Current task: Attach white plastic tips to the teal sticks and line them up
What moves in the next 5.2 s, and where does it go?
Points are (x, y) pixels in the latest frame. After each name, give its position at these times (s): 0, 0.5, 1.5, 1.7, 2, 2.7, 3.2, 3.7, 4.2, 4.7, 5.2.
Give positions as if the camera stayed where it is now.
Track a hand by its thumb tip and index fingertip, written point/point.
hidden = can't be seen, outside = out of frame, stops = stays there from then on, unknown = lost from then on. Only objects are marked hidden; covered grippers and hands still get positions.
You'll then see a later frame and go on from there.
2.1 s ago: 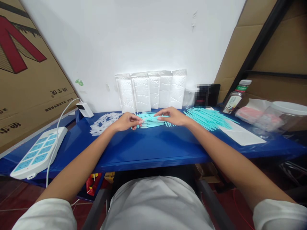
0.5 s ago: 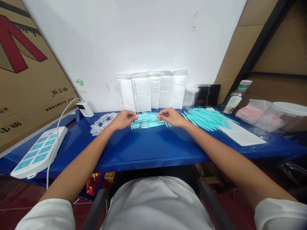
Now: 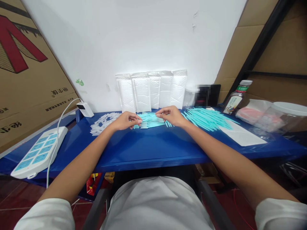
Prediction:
teal stick: hidden hidden hidden hidden hidden hidden (183, 105) (169, 110) (155, 118) stops
white plastic tip: hidden hidden hidden hidden hidden hidden (118, 124) (133, 116) (145, 119) stops
left hand: (143, 123)/(142, 122) (143, 123)/(142, 122) (138, 124)/(136, 123) (138, 123)/(136, 123) (122, 117)/(119, 118) (115, 126)/(110, 123) (121, 127)/(114, 127) (136, 117)/(133, 118) (147, 123)/(145, 119) stops
right hand: (155, 116)/(156, 116) (154, 117)/(155, 117) (160, 114)/(159, 115) (163, 110)/(162, 111) (184, 115)/(189, 112) (185, 118)/(188, 115) (180, 106)/(181, 108) (168, 111)/(168, 113) (159, 121)/(158, 120) (159, 119)/(159, 119) (159, 119)/(158, 117)

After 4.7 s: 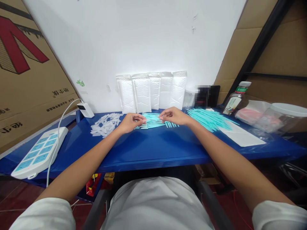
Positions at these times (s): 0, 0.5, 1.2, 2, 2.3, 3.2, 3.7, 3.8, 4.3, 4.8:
white plastic tip: (145, 120) (145, 120) (145, 119) (145, 116) (142, 114) (142, 119) (143, 121) (144, 121) hidden hidden
left hand: (148, 122)/(146, 121) (147, 121)/(146, 121) (147, 121)/(146, 121) (147, 118)/(145, 116) (143, 114)/(142, 115) (144, 120)/(142, 120) (145, 123)/(145, 121) (145, 123)/(145, 122) (140, 124)/(139, 124) (139, 125)/(138, 125)
right hand: (159, 120)/(160, 120) (159, 119)/(159, 118) (160, 118)/(160, 117) (154, 118)/(154, 117) (155, 116)/(156, 116) (155, 116)/(155, 120) (155, 120)/(153, 118) (154, 120)/(152, 119) (158, 116)/(157, 117) (160, 115)/(158, 116)

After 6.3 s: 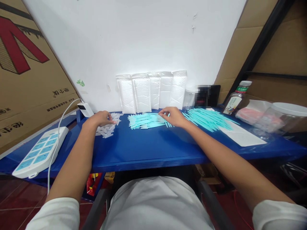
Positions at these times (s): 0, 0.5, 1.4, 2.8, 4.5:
left hand: (117, 124)/(111, 122) (120, 122)/(117, 122) (117, 112)/(115, 114) (122, 116)/(119, 120) (100, 108)/(99, 109)
right hand: (161, 115)/(158, 116) (164, 112)/(161, 114) (181, 110)/(182, 110) (186, 122)/(188, 122) (190, 100)/(192, 100)

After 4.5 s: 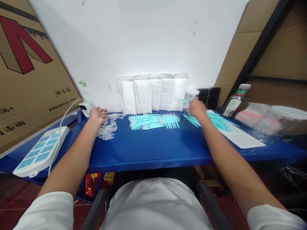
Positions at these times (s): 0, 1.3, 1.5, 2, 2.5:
left hand: (102, 109)/(100, 109) (122, 115)/(113, 119) (122, 117)/(113, 121) (123, 115)/(119, 114) (120, 115)/(117, 117)

